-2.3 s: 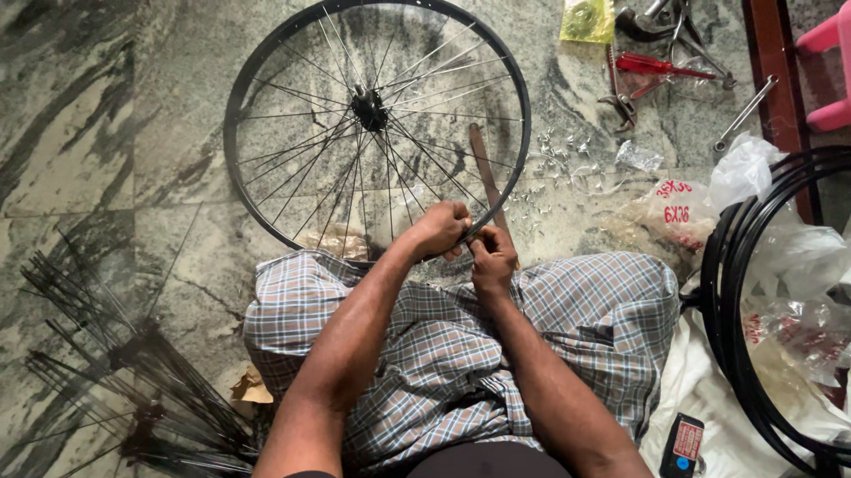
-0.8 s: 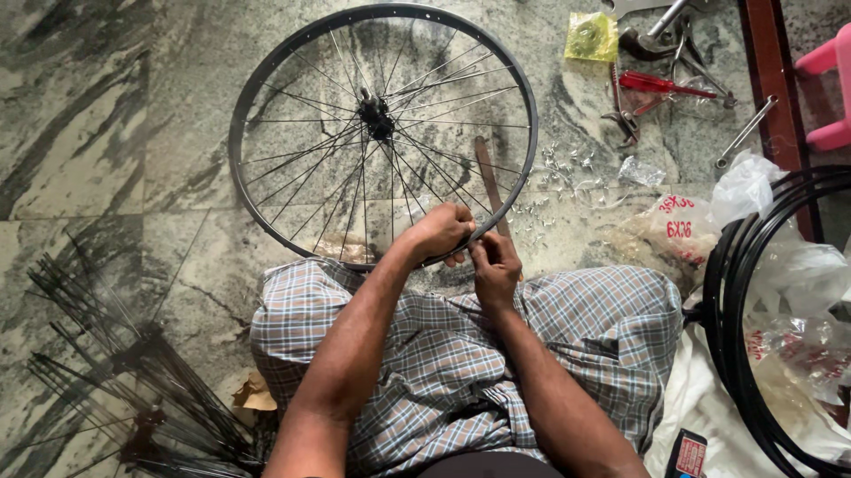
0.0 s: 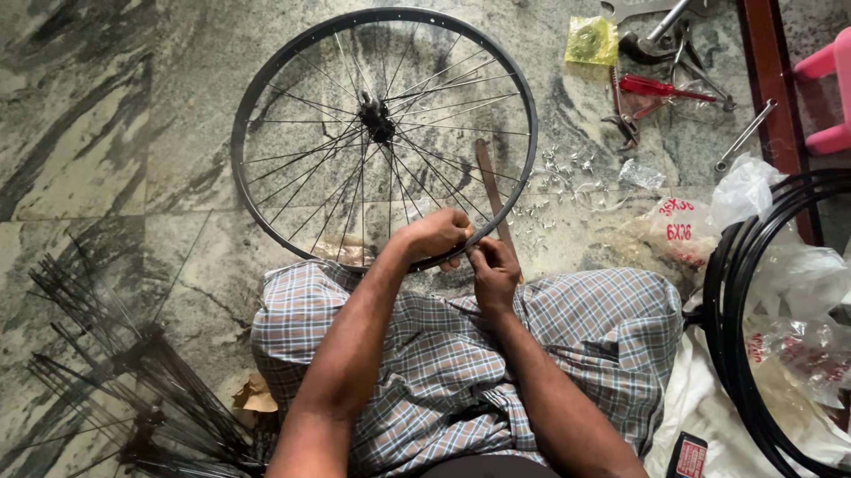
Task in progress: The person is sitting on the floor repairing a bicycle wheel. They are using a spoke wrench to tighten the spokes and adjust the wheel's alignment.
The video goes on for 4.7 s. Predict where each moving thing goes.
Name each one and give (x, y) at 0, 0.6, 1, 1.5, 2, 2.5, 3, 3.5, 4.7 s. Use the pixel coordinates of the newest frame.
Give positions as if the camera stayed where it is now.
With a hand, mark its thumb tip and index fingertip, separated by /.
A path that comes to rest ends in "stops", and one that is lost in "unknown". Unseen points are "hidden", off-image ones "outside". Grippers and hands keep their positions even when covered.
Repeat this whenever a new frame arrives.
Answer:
black spoked bicycle wheel: (380, 127) (382, 130) (368, 126) (368, 133) (367, 130) (370, 139) (363, 138) (368, 124) (371, 121)
left hand: (475, 229)/(469, 243) (470, 230)/(462, 245) (424, 246)/(415, 247) (397, 193)/(392, 184) (416, 156)/(410, 158) (405, 168)/(406, 168) (404, 154)/(411, 163) (449, 226)/(439, 221) (453, 217)/(440, 212)
right hand: (473, 251)/(476, 244) (470, 253)/(471, 247) (464, 215)/(465, 215) (396, 164)/(405, 162) (449, 199)/(456, 205) (412, 129)/(408, 107) (433, 186)/(441, 190) (519, 210)/(517, 204) (523, 191)/(519, 180)

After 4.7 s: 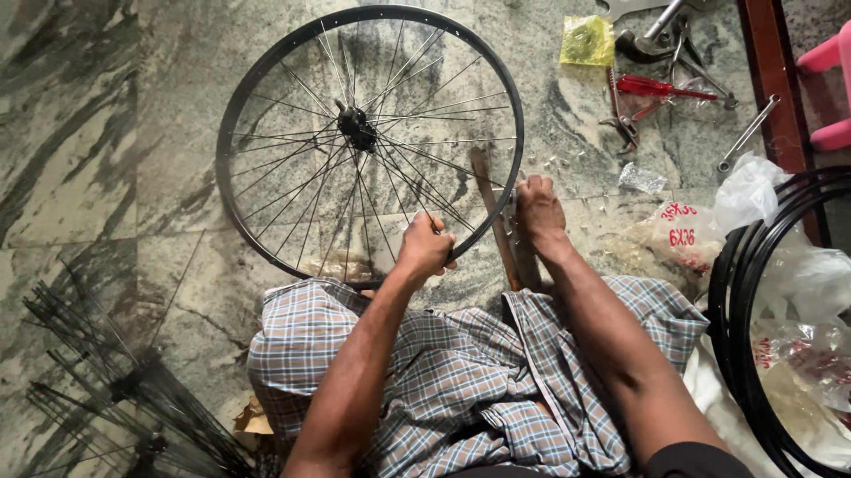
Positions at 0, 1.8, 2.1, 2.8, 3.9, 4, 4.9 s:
black spoked bicycle wheel: (362, 137) (367, 154) (369, 135) (358, 144) (363, 141) stops
left hand: (451, 235)/(437, 229) (325, 197)/(338, 204) (352, 185)/(345, 186) (431, 204)/(418, 194) (440, 196)/(424, 210) (424, 185)/(413, 193) (406, 148)/(406, 158)
right hand: (524, 200)/(519, 188) (527, 217)/(524, 205) (534, 192)/(534, 185) (470, 217)/(467, 197) (492, 234)/(492, 235) (493, 234)/(492, 235) (490, 241)/(488, 243)

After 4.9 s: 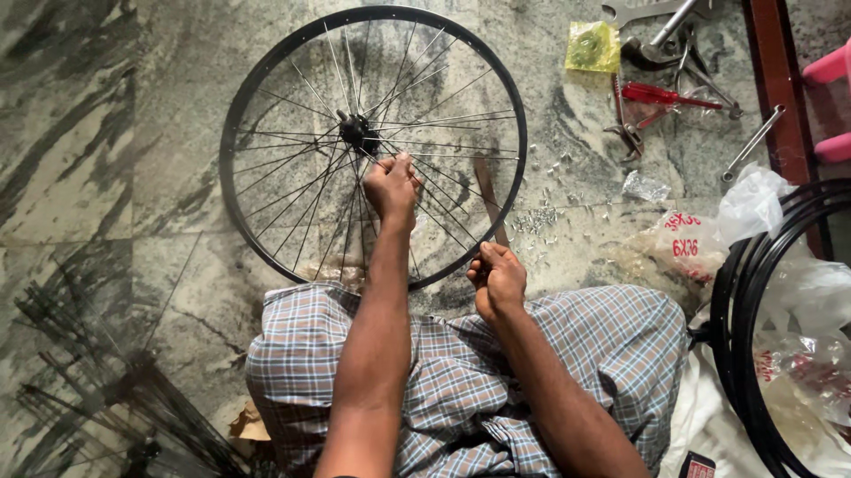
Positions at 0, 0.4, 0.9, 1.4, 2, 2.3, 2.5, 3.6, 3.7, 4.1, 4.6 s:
left hand: (405, 151)/(405, 161) (418, 186)/(428, 194) (453, 249)/(444, 262) (459, 225)/(455, 232) (468, 233)/(462, 247) (470, 231)/(460, 240) (468, 231)/(451, 226) (469, 229)/(454, 230) stops
right hand: (488, 244)/(486, 246) (485, 242)/(483, 244) (489, 241)/(488, 244) (482, 261)/(485, 258) (469, 260)/(473, 259) (469, 259)/(473, 260) (469, 259)/(474, 259) stops

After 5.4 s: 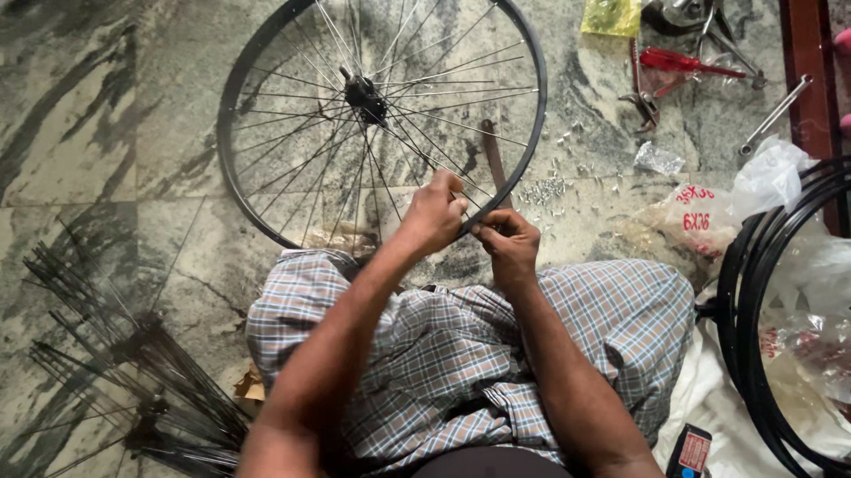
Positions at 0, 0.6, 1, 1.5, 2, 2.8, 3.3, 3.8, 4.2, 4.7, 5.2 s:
black spoked bicycle wheel: (371, 108) (373, 108) (373, 107) (376, 108) (378, 106) (376, 111) (366, 113) (356, 115) (371, 119) (395, 105) (391, 104)
left hand: (461, 198)/(455, 195) (480, 207)/(467, 219) (483, 208)/(471, 219) (482, 210)/(473, 220) (482, 209)/(470, 222) (483, 210)/(470, 217) (448, 196)/(439, 202) (469, 216)/(459, 213) (464, 231)/(459, 237) (483, 216)/(472, 230) (483, 210)/(476, 225)
right hand: (478, 228)/(484, 224) (478, 231)/(483, 227) (481, 231)/(484, 226) (479, 231)/(482, 228) (480, 232)/(483, 230) (480, 235)/(484, 233) (458, 245)/(466, 246) (440, 263)/(443, 267) (534, 219)/(526, 210) (550, 198)/(552, 189) (508, 234)/(509, 231)

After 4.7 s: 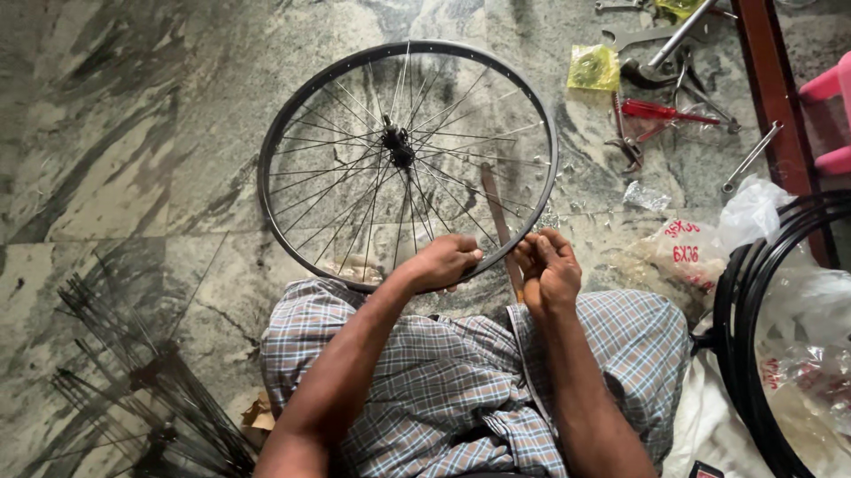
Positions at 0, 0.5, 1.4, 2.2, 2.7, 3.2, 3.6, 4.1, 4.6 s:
right hand: (544, 239)/(545, 231) (505, 272)/(506, 269) (486, 271)/(489, 270) (493, 271)/(500, 269) (490, 274)/(495, 269) (492, 274)/(494, 270) (491, 273)/(493, 271) (490, 271)/(494, 267) (485, 276)/(493, 273)

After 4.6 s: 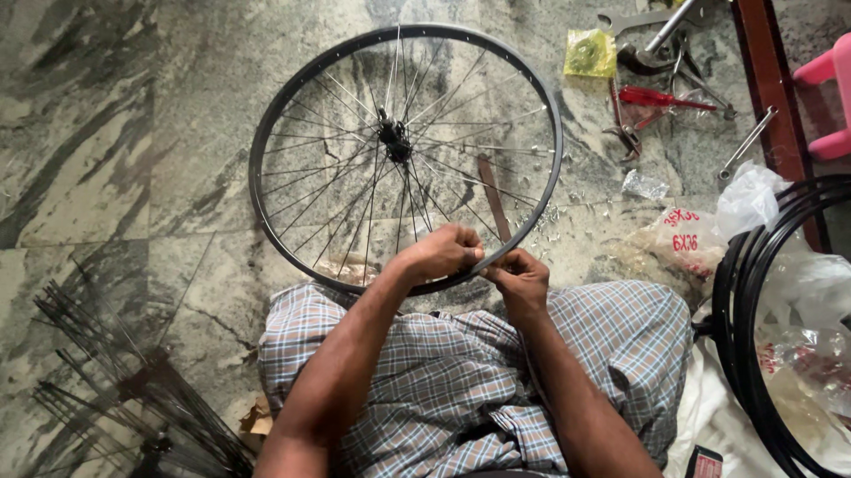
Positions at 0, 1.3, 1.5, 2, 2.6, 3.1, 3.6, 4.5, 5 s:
left hand: (483, 252)/(477, 261) (483, 245)/(474, 257) (483, 248)/(475, 258) (483, 244)/(475, 255) (464, 250)/(462, 259) (430, 281)/(423, 283) (426, 222)/(417, 225) (431, 197)/(421, 183) (471, 245)/(459, 239)
right hand: (485, 267)/(493, 265) (483, 267)/(489, 264) (483, 266)/(489, 263) (482, 266)/(487, 262) (475, 271)/(481, 271) (491, 239)/(492, 233) (432, 187)/(433, 183) (451, 222)/(451, 223) (515, 236)/(510, 228)

